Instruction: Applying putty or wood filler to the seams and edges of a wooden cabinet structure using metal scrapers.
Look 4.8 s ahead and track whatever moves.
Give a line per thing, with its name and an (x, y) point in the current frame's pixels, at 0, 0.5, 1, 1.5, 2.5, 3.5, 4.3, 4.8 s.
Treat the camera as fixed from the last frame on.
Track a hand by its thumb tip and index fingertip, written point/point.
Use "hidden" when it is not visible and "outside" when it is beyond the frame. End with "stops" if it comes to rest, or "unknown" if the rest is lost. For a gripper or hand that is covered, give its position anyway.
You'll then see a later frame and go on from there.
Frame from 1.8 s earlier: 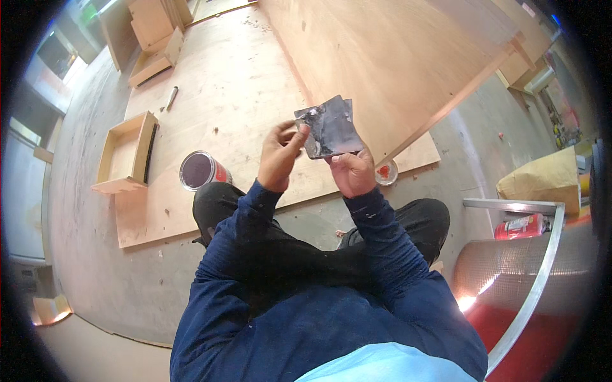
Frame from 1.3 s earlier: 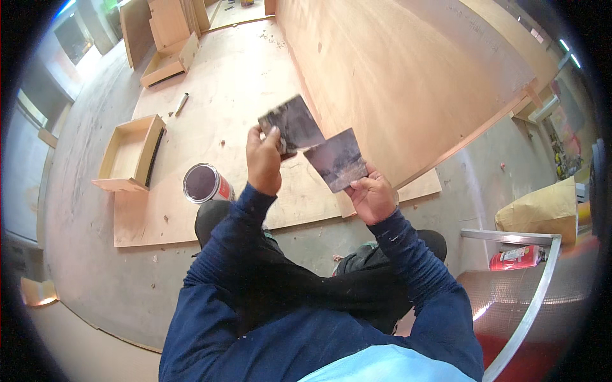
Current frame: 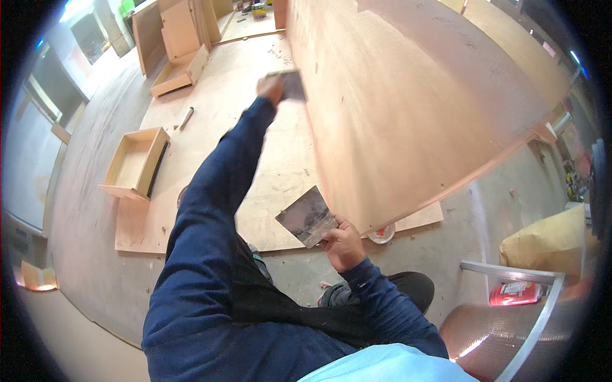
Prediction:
dark metal scraper blade: (289, 86) (234, 161) (241, 174) (250, 173) (268, 178) (276, 179) (277, 190) (237, 167)
light grey metal scraper blade: (308, 217) (308, 212) (238, 223) (245, 219) (269, 210) (306, 206) (324, 198) (362, 184)
left hand: (287, 83)/(287, 83) (237, 157)/(244, 166) (253, 179)/(265, 182) (251, 174)/(268, 180) (278, 170)/(282, 185) (274, 181)/(275, 170) (273, 192)/(276, 178) (224, 167)/(231, 157)
right hand: (326, 238)/(321, 217) (310, 230)/(312, 217) (260, 240)/(229, 239) (263, 239)/(237, 233) (290, 228)/(269, 221) (319, 200)/(322, 194) (321, 196)/(331, 194) (369, 191)/(385, 185)

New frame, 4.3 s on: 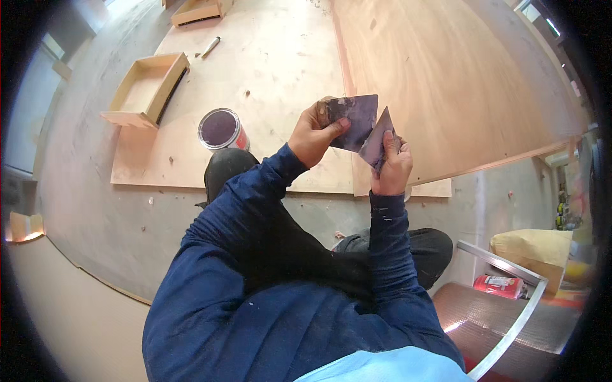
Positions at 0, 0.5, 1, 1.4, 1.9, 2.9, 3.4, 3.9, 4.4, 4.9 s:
dark metal scraper blade: (351, 120) (303, 89) (323, 103) (346, 125) (339, 119) (311, 93) (331, 111) (336, 145) (341, 128) (320, 106)
light grey metal scraper blade: (380, 142) (426, 136) (435, 132) (403, 133) (367, 152) (365, 143) (352, 148) (377, 139) (381, 132) (344, 149)
left hand: (348, 121)/(351, 109) (289, 85)/(297, 78) (312, 98)/(319, 90) (349, 123)/(352, 114) (342, 120)/(342, 109) (300, 88)/(304, 82) (325, 105)/(327, 109) (334, 126)/(334, 129) (338, 130)/(340, 121) (319, 109)/(320, 99)
right hand: (376, 139)/(388, 139) (433, 143)/(446, 143) (433, 143)/(450, 132) (400, 143)/(418, 131) (364, 151)/(363, 138) (372, 147)/(373, 139) (359, 152)/(357, 144) (381, 143)/(383, 136) (377, 143)/(384, 133) (354, 151)/(355, 139)

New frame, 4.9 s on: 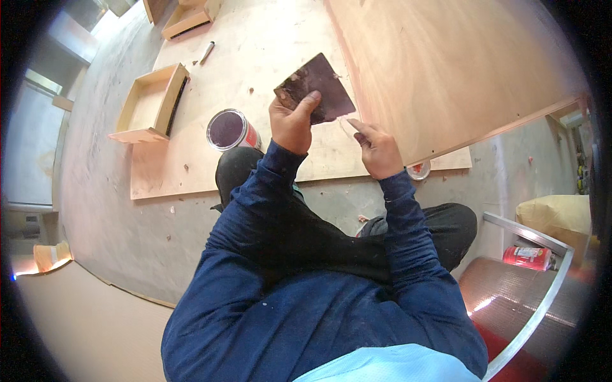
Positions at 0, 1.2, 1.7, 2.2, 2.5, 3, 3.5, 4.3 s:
dark metal scraper blade: (317, 90) (317, 99) (326, 106) (323, 93) (251, 74) (325, 136) (322, 144) hidden
light grey metal scraper blade: (351, 130) (376, 133) (374, 122) (361, 136) (354, 125) (340, 158) (333, 167) hidden
left hand: (316, 93)/(315, 83) (299, 73)/(303, 68) (311, 78)/(317, 69) (312, 80)/(317, 84) (230, 74)/(239, 72) (307, 127)/(319, 123) (307, 137)/(318, 130) (343, 132)/(350, 122)
right hand: (362, 130)/(361, 118) (375, 139)/(377, 133) (374, 125)/(381, 119) (364, 139)/(366, 133) (360, 127)/(365, 117) (375, 183)/(369, 162) (332, 358)/(310, 360) (192, 273)/(125, 144)

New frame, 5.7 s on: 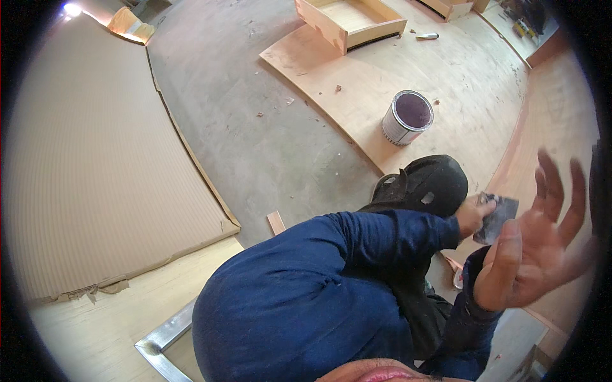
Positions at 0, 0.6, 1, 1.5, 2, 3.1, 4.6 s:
dark metal scraper blade: (496, 217) (493, 234) (484, 256) hidden hidden (483, 250) (567, 246)
light grey metal scraper blade: hidden (510, 236) (478, 269) hidden hidden (481, 250) (568, 244)
left hand: (495, 201)/(500, 203) (490, 215)/(497, 214) (485, 247)/(488, 242) unknown
right hand: (517, 231)/(593, 192) (472, 276)/(486, 257) (471, 270)/(475, 258) (475, 258)/(472, 248) (484, 264)/(480, 255) (481, 253)/(475, 245) (451, 320)/(460, 288)

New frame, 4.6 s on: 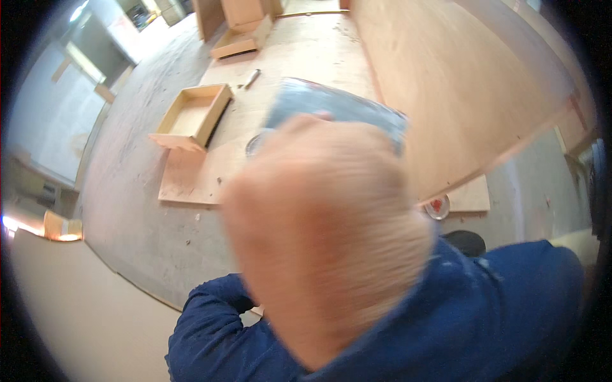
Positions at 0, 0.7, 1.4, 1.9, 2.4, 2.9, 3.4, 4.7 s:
dark metal scraper blade: (337, 107) (401, 174) (380, 188) (378, 192) (376, 194) (375, 196) (372, 201) (369, 205)
light grey metal scraper blade: (335, 105) (364, 132) (380, 188) (378, 192) (376, 194) (375, 196) (372, 201) (369, 205)
left hand: (341, 292)/(343, 288) (386, 211)/(380, 225) (394, 379)/(403, 378) outside (462, 295)/(470, 284) (508, 328)/(528, 335) outside/(522, 378) outside
right hand: (243, 256)/(241, 236) (338, 173)/(352, 139) (387, 202)/(390, 199) (385, 206)/(387, 205) (389, 208)/(391, 207) (393, 209)/(395, 208) (383, 210)/(386, 210) (378, 218)/(377, 211)

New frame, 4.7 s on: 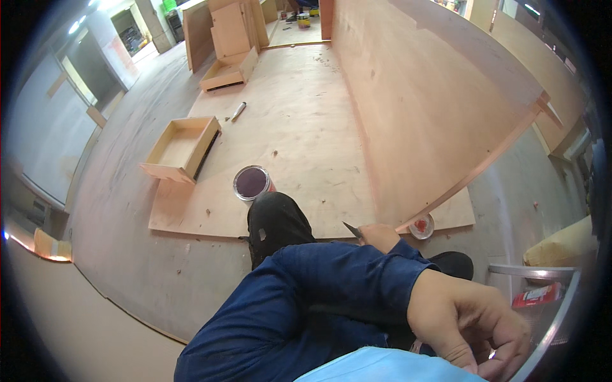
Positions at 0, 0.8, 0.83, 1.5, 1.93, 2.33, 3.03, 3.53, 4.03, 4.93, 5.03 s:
dark metal scraper blade: (353, 230) (354, 224) (356, 220) (381, 173) (314, 144) (212, 168) (245, 196) (283, 164) (305, 114) hidden hidden
light grey metal scraper blade: (353, 230) (354, 224) (356, 220) (397, 172) (393, 173) (386, 190) (379, 200) (381, 193) (355, 182) hidden hidden
open can of putty: (253, 184) (253, 184) (253, 184) (253, 184) (253, 184) (253, 184) (274, 186) (334, 183) stops
left hand: outside (325, 368)/(460, 351) (326, 358)/(455, 332) (372, 183)/(362, 172) (297, 137)/(301, 135) (202, 169)/(208, 163) (246, 194)/(249, 194) (273, 159)/(282, 160) (312, 96)/(311, 82) (318, 101)/(320, 91) (309, 106)/(310, 96)
right hand: (362, 242)/(361, 235) (370, 226)/(375, 225) (371, 222)/(376, 221) (387, 189)/(383, 188) (396, 189)/(395, 189) (396, 197)/(393, 200) (387, 211)/(385, 206) (386, 201)/(388, 199) (357, 179)/(357, 179) (334, 196)/(336, 196) (335, 193)/(336, 194)

